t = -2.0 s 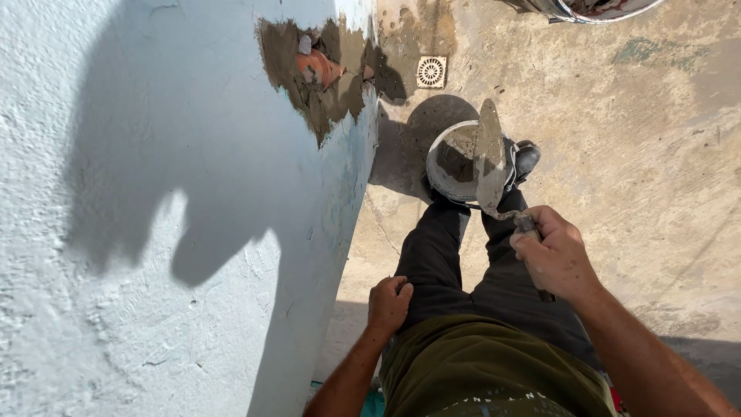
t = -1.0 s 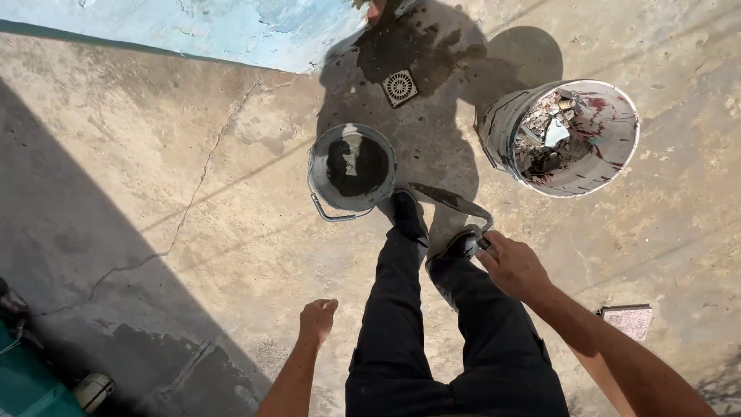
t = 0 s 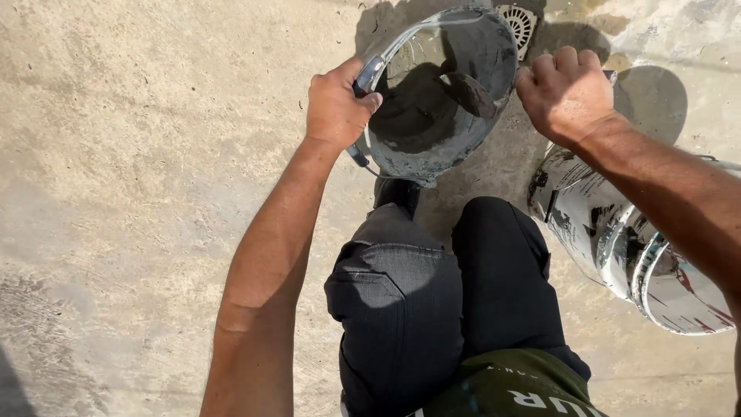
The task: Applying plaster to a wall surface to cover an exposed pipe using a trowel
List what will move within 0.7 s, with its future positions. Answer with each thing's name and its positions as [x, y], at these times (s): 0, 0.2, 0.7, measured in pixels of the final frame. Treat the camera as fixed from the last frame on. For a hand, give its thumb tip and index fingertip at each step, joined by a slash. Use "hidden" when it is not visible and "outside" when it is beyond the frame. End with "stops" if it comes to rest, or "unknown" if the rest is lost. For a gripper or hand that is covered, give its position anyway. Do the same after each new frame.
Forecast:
metal trowel with wooden handle: [472, 95] [470, 109] [447, 129]
small grey plaster bucket: [435, 97] [460, 107] [476, 114]
left hand: [379, 98]/[373, 80] [424, 100]/[414, 95] [427, 126]/[423, 112]
right hand: [545, 89]/[541, 81] [527, 99]/[526, 92] [495, 121]/[492, 120]

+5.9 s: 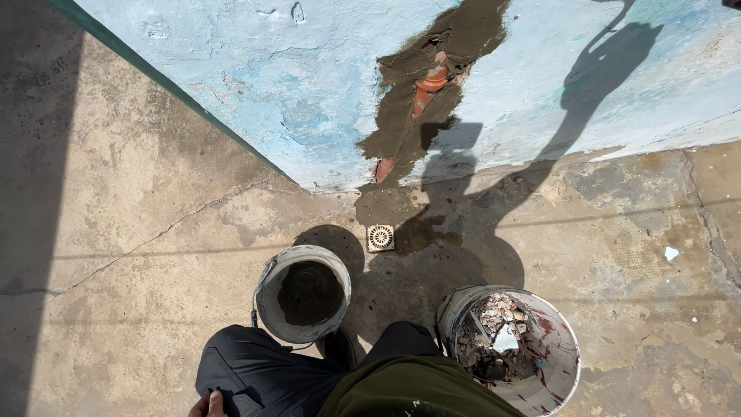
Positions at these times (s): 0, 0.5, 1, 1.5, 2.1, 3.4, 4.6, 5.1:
metal trowel with wooden handle: hidden [570, 27] [656, 28] [525, 87] [563, 96] [514, 110] [535, 108] [535, 72]

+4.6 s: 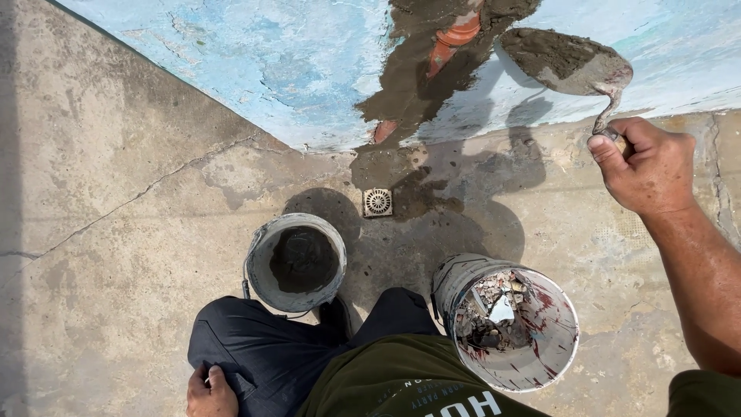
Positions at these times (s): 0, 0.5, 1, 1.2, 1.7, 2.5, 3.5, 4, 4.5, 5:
metal trowel with wooden handle: [579, 65] [590, 17] [654, 11] [602, 8] outside outside outside outside outside [396, 230]
left hand: [212, 368]/[202, 366] [211, 369]/[202, 366] [212, 370]/[201, 368] [214, 366]/[203, 365] [214, 366]/[203, 366] [220, 366]/[208, 365] [221, 359]/[209, 358] [223, 355]/[212, 356] [220, 363]/[208, 362] [197, 355]/[218, 377]
right hand: [592, 136]/[606, 132] [626, 91]/[648, 83] [683, 95]/[702, 91] [644, 88]/[668, 84] [695, 56]/[722, 41] [686, 31]/[718, 13] [728, 55]/outside unknown

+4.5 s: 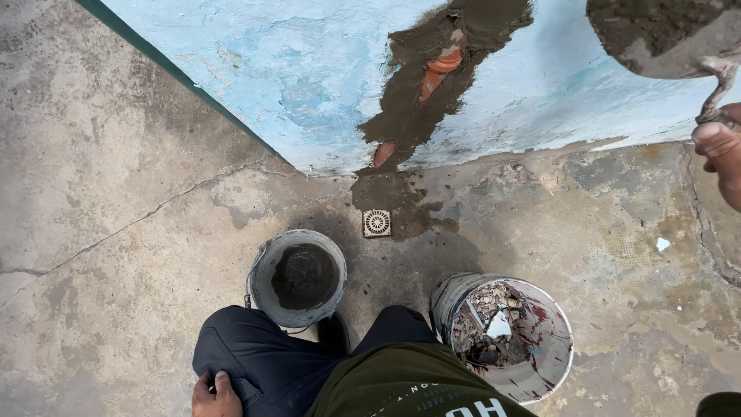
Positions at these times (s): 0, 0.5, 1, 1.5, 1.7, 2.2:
metal trowel with wooden handle: [677, 35] [394, 243] [382, 284] [338, 276] [338, 267] [333, 287]
small grey plaster bucket: [298, 278] [298, 278] [298, 278] [317, 269] stops
left hand: [219, 373]/[207, 373] [197, 364]/[217, 388] [265, 321]/[259, 323] [279, 288]/[270, 282] [290, 278]/[284, 270] [294, 281]/[290, 272]
right hand: [704, 124]/[710, 119] [422, 270]/[427, 273] [407, 328]/[410, 320] [374, 272]/[375, 271] [367, 257]/[368, 259] [362, 278]/[362, 279]

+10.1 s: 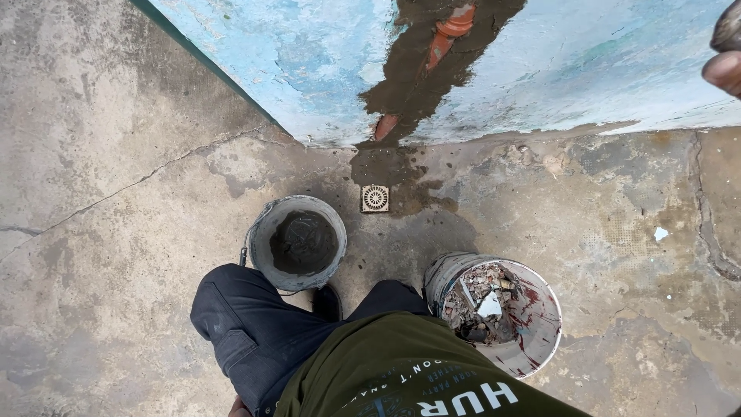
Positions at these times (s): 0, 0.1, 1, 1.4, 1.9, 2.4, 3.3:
metal trowel with wooden handle: [728, 28] [599, 17] [336, 232] [334, 244] [334, 243] [337, 255] [333, 223]
small grey plaster bucket: [298, 242] [298, 242] [298, 242] [288, 246] [293, 249] [295, 247] [275, 242]
right hand: [671, 88]/[693, 55] [632, 103]/[654, 73] [365, 261]/[371, 251] [370, 259]/[374, 255] [364, 228]/[366, 230] [368, 253]/[367, 251] [350, 246]/[359, 242]

